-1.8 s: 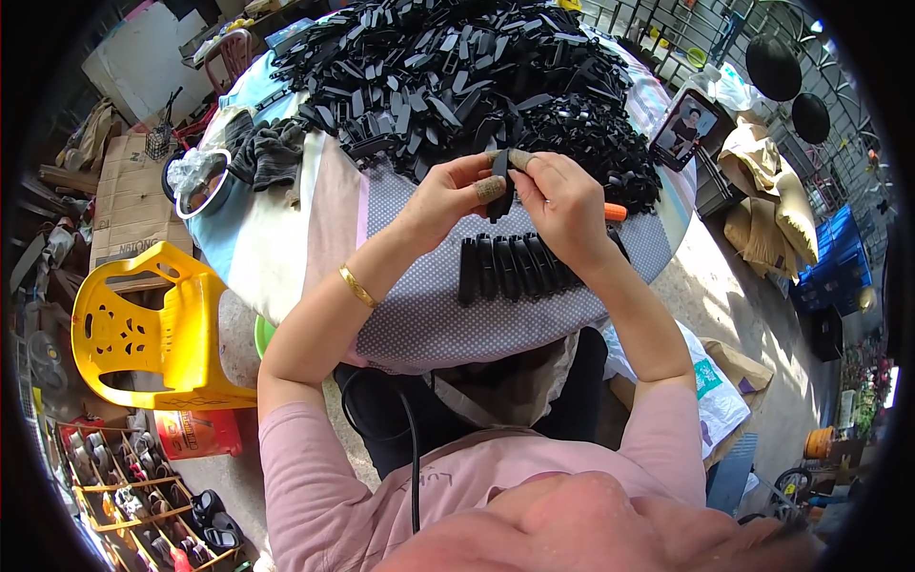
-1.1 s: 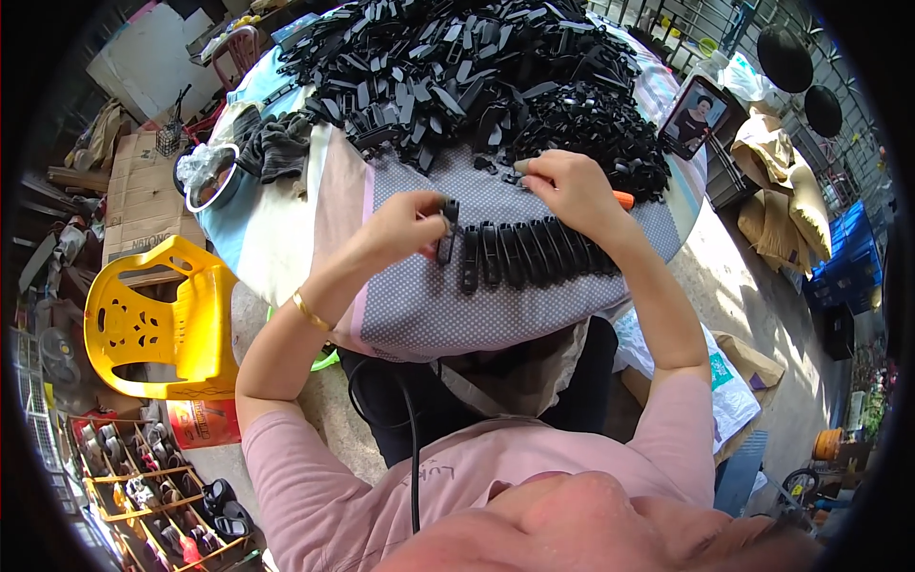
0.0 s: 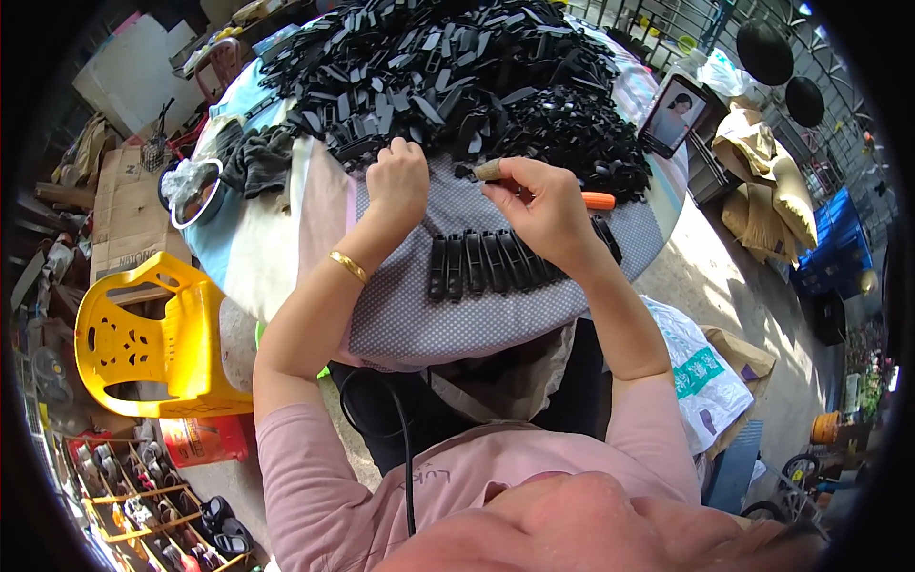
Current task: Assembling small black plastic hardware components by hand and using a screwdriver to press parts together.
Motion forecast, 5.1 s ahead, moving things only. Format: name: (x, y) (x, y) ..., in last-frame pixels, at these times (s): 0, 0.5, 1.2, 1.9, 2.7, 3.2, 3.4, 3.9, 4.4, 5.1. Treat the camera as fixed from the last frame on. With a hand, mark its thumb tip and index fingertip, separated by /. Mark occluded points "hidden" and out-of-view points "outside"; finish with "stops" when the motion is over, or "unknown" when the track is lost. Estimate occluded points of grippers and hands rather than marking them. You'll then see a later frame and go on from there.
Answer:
black plastic clip: hidden (459, 156) (457, 154) (475, 179) (417, 195) (418, 249) (418, 267) stops
black plastic clip: hidden hidden hidden hidden hidden hidden hidden (377, 125) (463, 177) (457, 184)
left hand: (420, 170)/(408, 158) (445, 166)/(450, 139) (444, 153)/(459, 141) (471, 180)/(482, 146) (420, 195)/(434, 176) (407, 256)/(416, 220) (410, 249)/(415, 218) (378, 138)/(375, 121) (463, 176)/(469, 156) (463, 183)/(472, 163)
right hand: (490, 189)/(488, 174) (493, 151)/(498, 138) (485, 167)/(492, 158) (493, 163)/(499, 159) (518, 156)/(517, 144) (508, 188)/(514, 180) (505, 186)/(509, 181) (496, 160)/(486, 140) (486, 159)/(484, 144) (481, 170)/(481, 162)

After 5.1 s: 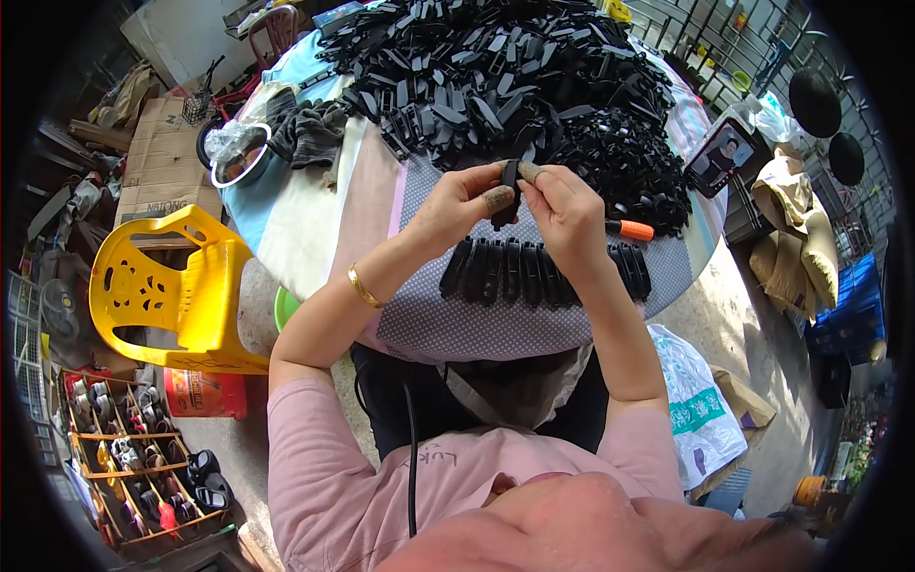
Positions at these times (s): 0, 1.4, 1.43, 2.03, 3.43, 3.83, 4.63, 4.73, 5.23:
black plastic clip: (506, 194) (443, 266) stops
black plastic clip: hidden hidden hidden (444, 152) (512, 201) (495, 198) (422, 260) (428, 264) (430, 264)
left hand: (509, 193)/(520, 174) (436, 231)/(438, 221) (434, 222)/(435, 212) (431, 160)/(427, 150) (508, 195)/(518, 170) (500, 198)/(512, 180) (428, 239)/(433, 216) (434, 242)/(436, 226) (403, 161)/(388, 137)
right hand: (529, 184)/(531, 176) (523, 183)/(525, 187) (521, 184)/(523, 188) (530, 182)/(529, 170) (517, 195)/(527, 184) (513, 202)/(518, 194) (553, 200)/(557, 194) (547, 193)/(552, 188) (541, 175)/(538, 160)

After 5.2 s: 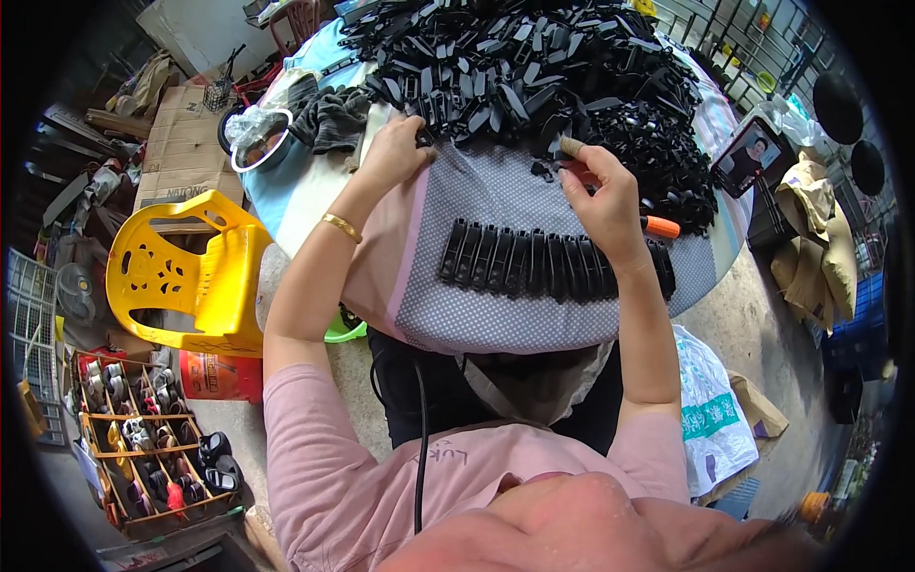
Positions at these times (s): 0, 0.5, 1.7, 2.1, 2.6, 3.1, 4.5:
black plastic clip: (425, 137) (450, 143) (537, 189) (528, 186) (486, 173) (430, 226) (438, 249)
left hand: (428, 148)/(413, 123) (444, 124)/(451, 119) (529, 179)/(543, 159) (519, 183)/(533, 158) (481, 180)/(491, 165) (433, 218)/(447, 205) (447, 140)/(454, 126)
right hand: (569, 166)/(566, 150) (559, 169)/(563, 158) (558, 172)/(563, 167) (536, 192)/(542, 175) (536, 184)/(552, 160) (596, 192)/(601, 183) (567, 169)/(565, 155)

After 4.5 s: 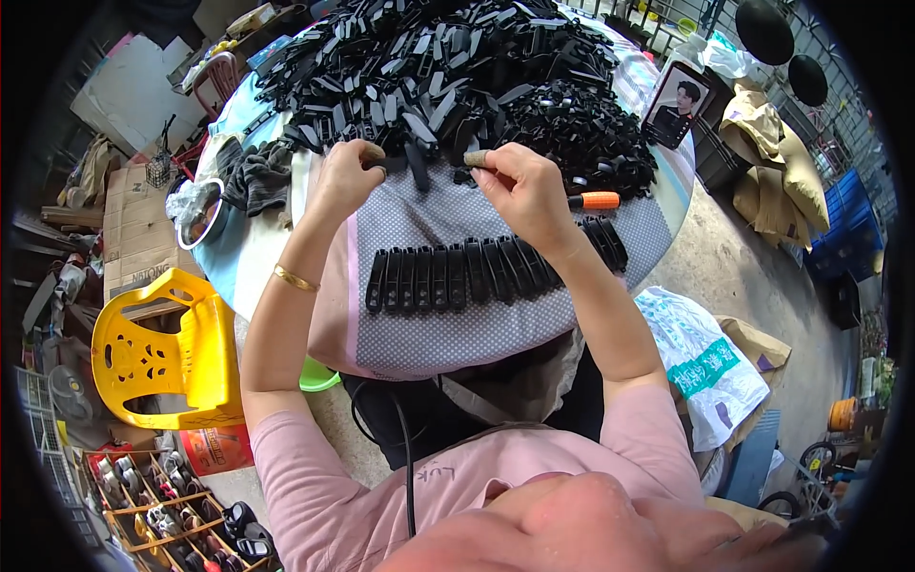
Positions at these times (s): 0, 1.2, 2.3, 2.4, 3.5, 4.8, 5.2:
black plastic clip: (386, 164) (437, 188) (360, 211) (348, 217) (355, 306) stops
left hand: (366, 173)/(371, 156) (428, 169)/(441, 157) (379, 193)/(383, 174) (358, 203)/(364, 184) (435, 184)/(444, 160) (444, 180)/(442, 156) (439, 179)/(448, 164)
right hand: (482, 172)/(477, 158) (470, 177)/(467, 167) (501, 162)/(496, 144) (505, 166)/(500, 150) (490, 176)/(487, 168) (474, 168)/(470, 166) (471, 169)/(474, 161)

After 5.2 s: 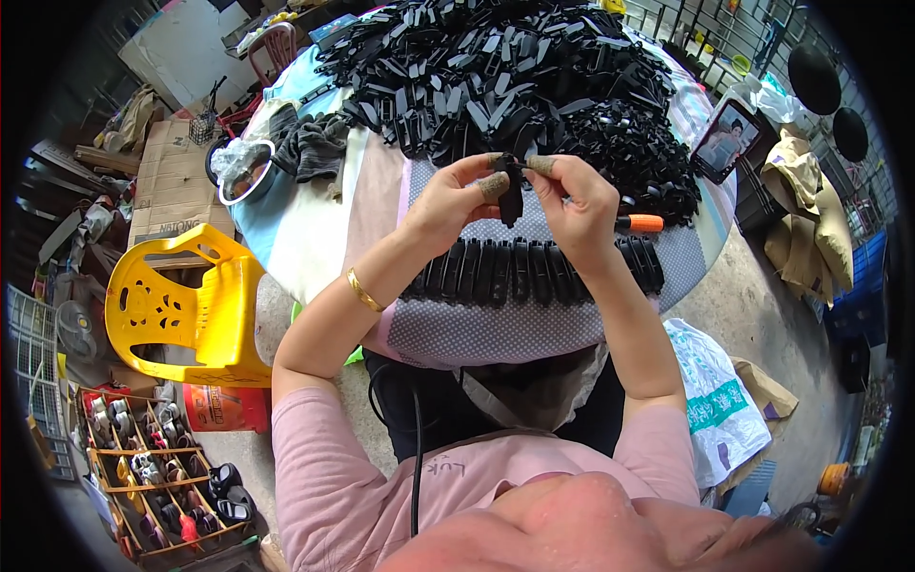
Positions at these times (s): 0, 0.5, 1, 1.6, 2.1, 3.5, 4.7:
black plastic clip: (510, 192) (496, 200) (386, 212) (385, 255) stops
black plastic clip: hidden hidden hidden hidden (468, 139) (512, 206) (493, 209)
left hand: (500, 175)/(508, 163) (497, 183)/(504, 170) (378, 196)/(396, 184) (406, 205)/(410, 190) (467, 157)/(447, 154) (507, 198)/(521, 176) (498, 207)/(509, 201)
right hand: (533, 171)/(537, 164) (511, 199)/(512, 182) (566, 188)/(566, 181) (546, 183)/(545, 177) (550, 174)/(548, 163) (527, 185)/(533, 181) (510, 206)/(510, 189)

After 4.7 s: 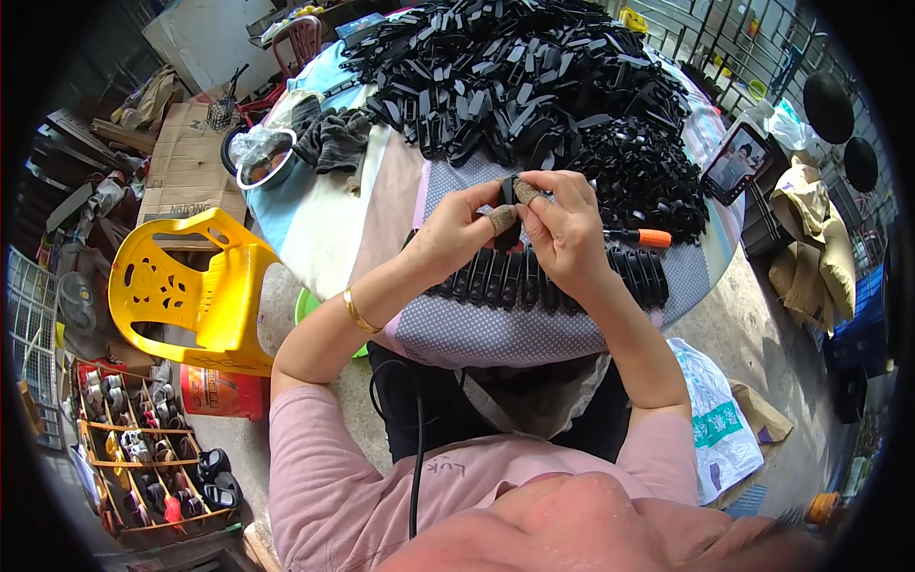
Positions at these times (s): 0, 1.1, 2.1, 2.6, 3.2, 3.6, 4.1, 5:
black plastic clip: (509, 212) (389, 252) stops
black plastic clip: hidden hidden (504, 189) (519, 208) (512, 214) (497, 214) (364, 233) (373, 257)
left hand: (513, 211)/(523, 207) (394, 218)/(401, 202) (484, 183)/(503, 183) (519, 219)/(520, 199) (511, 217)/(514, 185) (496, 205)/(512, 192) (358, 226)/(377, 217) (404, 187)/(403, 179)
right hand: (524, 211)/(526, 195) (543, 204)/(543, 197) (546, 185)/(550, 174) (541, 193)/(549, 186) (528, 207)/(533, 196) (505, 227)/(514, 210) (575, 215)/(574, 206) (555, 180)/(558, 161)

